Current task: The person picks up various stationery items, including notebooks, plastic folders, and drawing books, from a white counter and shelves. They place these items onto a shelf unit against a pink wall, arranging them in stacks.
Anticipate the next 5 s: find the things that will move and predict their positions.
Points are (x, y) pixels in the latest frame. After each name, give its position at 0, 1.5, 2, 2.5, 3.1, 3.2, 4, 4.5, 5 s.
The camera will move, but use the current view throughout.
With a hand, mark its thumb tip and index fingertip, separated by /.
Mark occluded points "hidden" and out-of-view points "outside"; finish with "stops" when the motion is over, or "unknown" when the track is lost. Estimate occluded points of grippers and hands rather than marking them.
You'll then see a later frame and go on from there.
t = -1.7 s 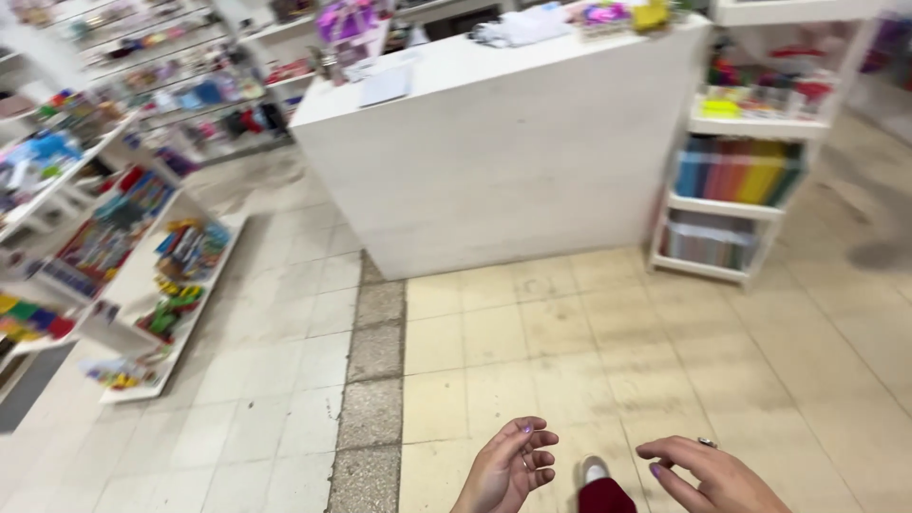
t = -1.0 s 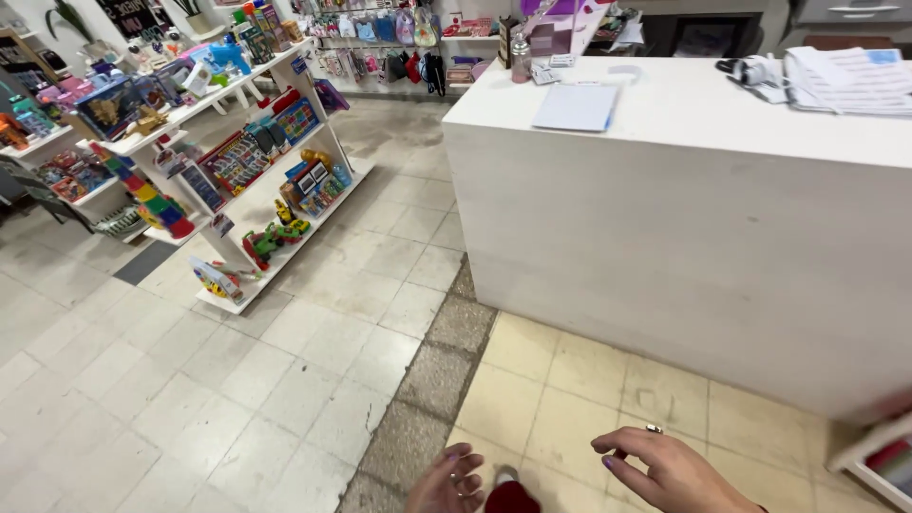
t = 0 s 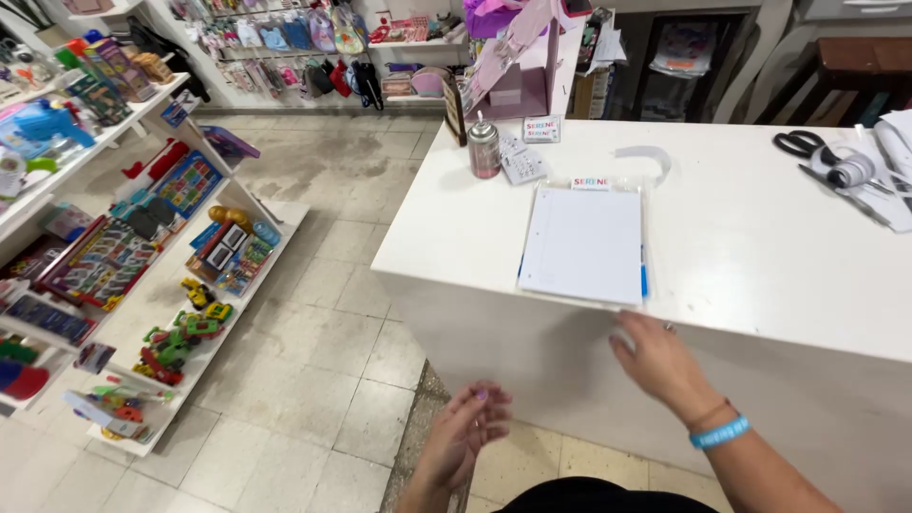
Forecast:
Serene lined paper pack: (583, 244) outside hidden hidden hidden hidden hidden hidden hidden
left hand: (484, 397)/(498, 390) outside outside unknown
right hand: (609, 339)/(608, 318) outside unknown

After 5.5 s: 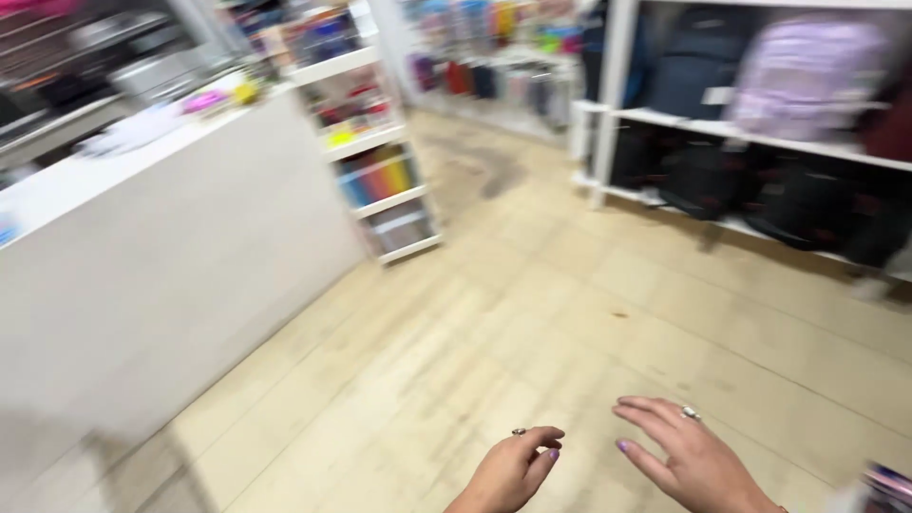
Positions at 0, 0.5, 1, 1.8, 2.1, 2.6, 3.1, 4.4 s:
clear and blue Luma sheet protector pack: (6, 228) (6, 228) (6, 228) (6, 228) (6, 228) outside outside (193, 323)
left hand: (556, 455)/(564, 438) (310, 428)/(320, 415) (177, 364)/(187, 358) (5, 295)/(21, 295) outside/(2, 268) outside outside (161, 292)/(187, 292)
right hand: (626, 449)/(617, 415) (390, 413)/(384, 383) (247, 343)/(236, 328) (108, 296)/(125, 284) (84, 251)/(89, 248) outside/(19, 224) outside (125, 369)/(162, 366)

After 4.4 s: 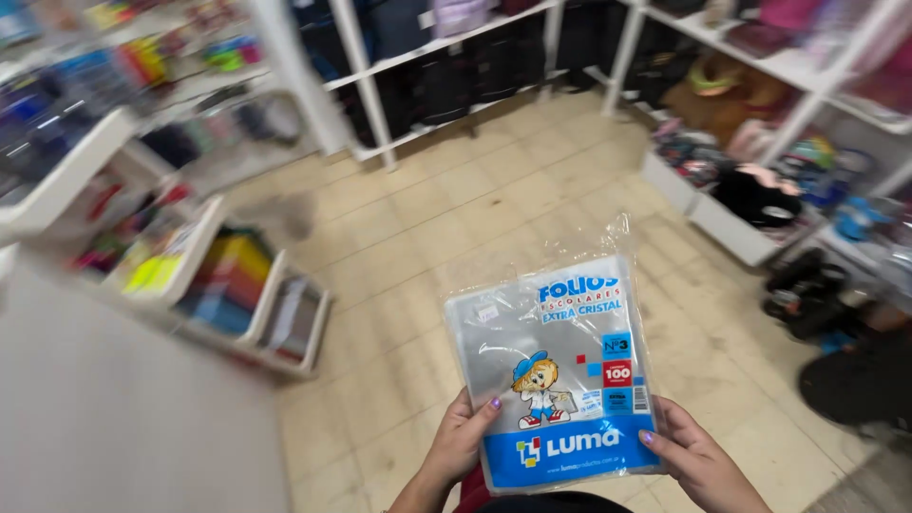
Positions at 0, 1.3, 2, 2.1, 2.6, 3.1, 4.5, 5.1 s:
clear and blue Luma sheet protector pack: (551, 375) (831, 79) outside outside outside outside hidden hidden
left hand: (498, 401)/(500, 375) (796, 68)/(791, 75) outside outside outside outside (666, 237)/(657, 234) outside
right hand: (644, 433)/(633, 395) (877, 103)/(872, 106) outside outside outside outside (631, 189)/(613, 196) (527, 398)/(507, 421)

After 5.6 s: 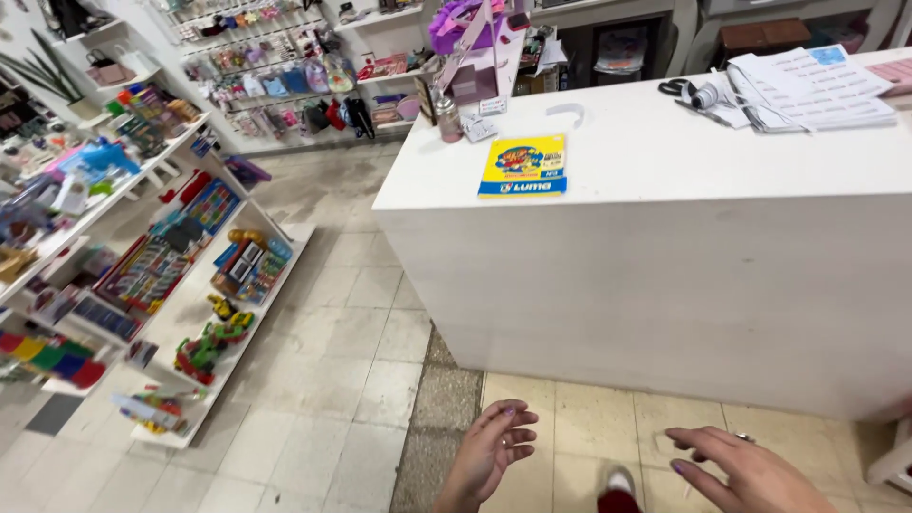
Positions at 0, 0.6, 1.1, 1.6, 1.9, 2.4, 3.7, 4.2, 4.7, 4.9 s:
yellow Luma drawing paper pack: (523, 165) (523, 165) (528, 168) (667, 284) outside outside hidden hidden hidden hidden
left hand: (510, 412)/(523, 407) (500, 228)/(496, 224) (477, 170)/(477, 173) (619, 259)/(630, 266) outside outside unknown
right hand: (678, 467)/(667, 430) (589, 208)/(589, 195) (556, 178)/(568, 173) (649, 364)/(691, 358) outside outside unknown

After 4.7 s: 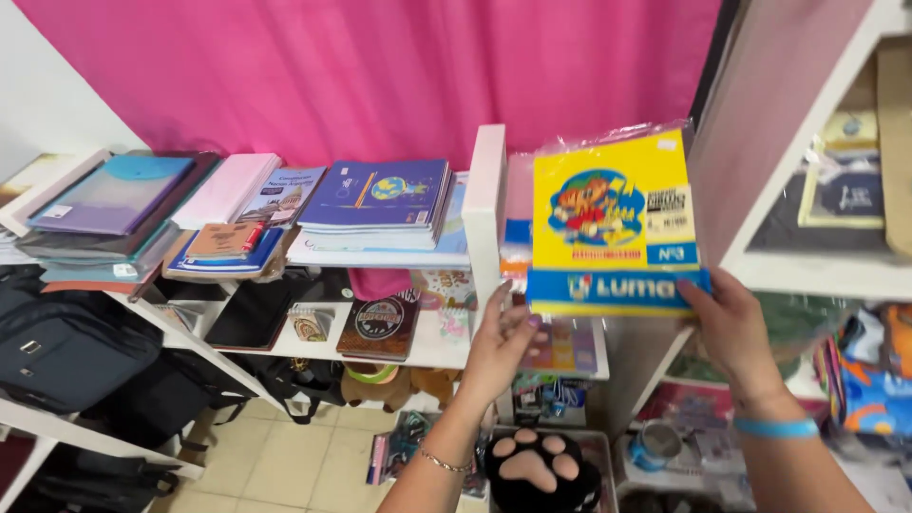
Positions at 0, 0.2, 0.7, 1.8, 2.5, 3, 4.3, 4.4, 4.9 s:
Serene lined paper pack: hidden hidden hidden hidden hidden (531, 189) (565, 196) (565, 196) (557, 189)
yellow Luma drawing paper pack: (613, 221) (586, 165) (567, 195) (570, 188) (572, 183) (617, 203) (751, 131) (758, 135) (739, 159)
left hand: (533, 323)/(511, 285) (531, 306)/(527, 284) (516, 299)/(523, 289) (601, 318)/(609, 310) (614, 329)/(619, 316) (619, 273)/(620, 242) (631, 250)/(642, 254) (634, 251)/(653, 255) (619, 217)/(625, 209)
right hand: (682, 284)/(673, 273) (639, 209)/(641, 192) (617, 206)/(638, 217) (605, 201)/(596, 190) (603, 193)/(599, 176) (647, 213)/(650, 214) (818, 138)/(806, 105) (822, 138)/(816, 104) (799, 183)/(804, 153)

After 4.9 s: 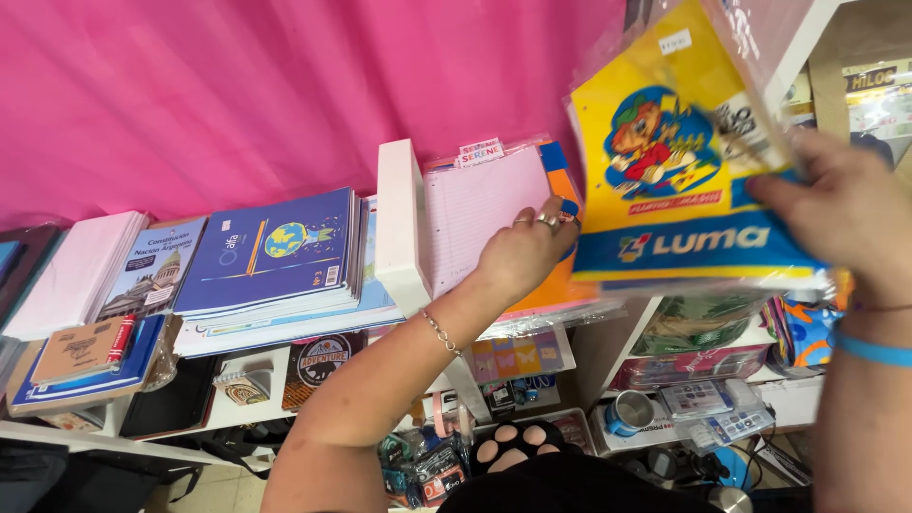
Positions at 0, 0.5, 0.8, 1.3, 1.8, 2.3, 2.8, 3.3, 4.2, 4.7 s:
Serene lined paper pack: (482, 214) (478, 196) (478, 194) (504, 213) (505, 211) (506, 218) (506, 223) stops
yellow Luma drawing paper pack: (681, 160) (583, 225) (562, 210) (575, 253) (580, 253) hidden hidden hidden hidden hidden
left hand: (558, 237)/(563, 228) (521, 221)/(495, 171) (529, 215)/(512, 176) (555, 248)/(554, 213) (560, 252)/(555, 216) (573, 275)/(539, 216) (443, 322)/(433, 302) (449, 303)/(439, 297) (449, 304)/(440, 303) (449, 310)/(441, 305)
right hand: (754, 185)/(753, 146) (619, 244)/(622, 228) (558, 233)/(561, 208) (547, 217)/(547, 205) (552, 181)/(549, 170) (571, 182)/(565, 168) (547, 291)/(562, 223) (544, 287)/(555, 224) (548, 287)/(570, 233) (552, 286)/(571, 234)

